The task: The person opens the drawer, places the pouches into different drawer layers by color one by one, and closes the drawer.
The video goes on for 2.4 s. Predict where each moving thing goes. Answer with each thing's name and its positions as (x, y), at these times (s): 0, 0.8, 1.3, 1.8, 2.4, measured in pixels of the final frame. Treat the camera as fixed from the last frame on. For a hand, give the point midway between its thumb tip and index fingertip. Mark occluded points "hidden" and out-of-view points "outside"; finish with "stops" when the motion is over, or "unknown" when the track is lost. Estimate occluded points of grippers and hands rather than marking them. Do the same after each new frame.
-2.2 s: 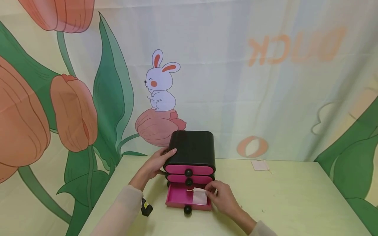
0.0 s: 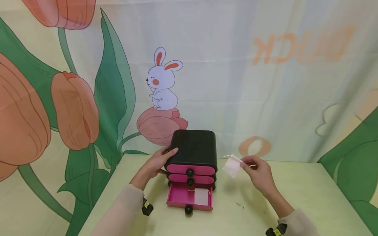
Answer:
small pale pink drawstring pouch: (232, 167) (189, 191) (186, 195) stops
right hand: (237, 159) (196, 182) (192, 186) (189, 192) (188, 211)

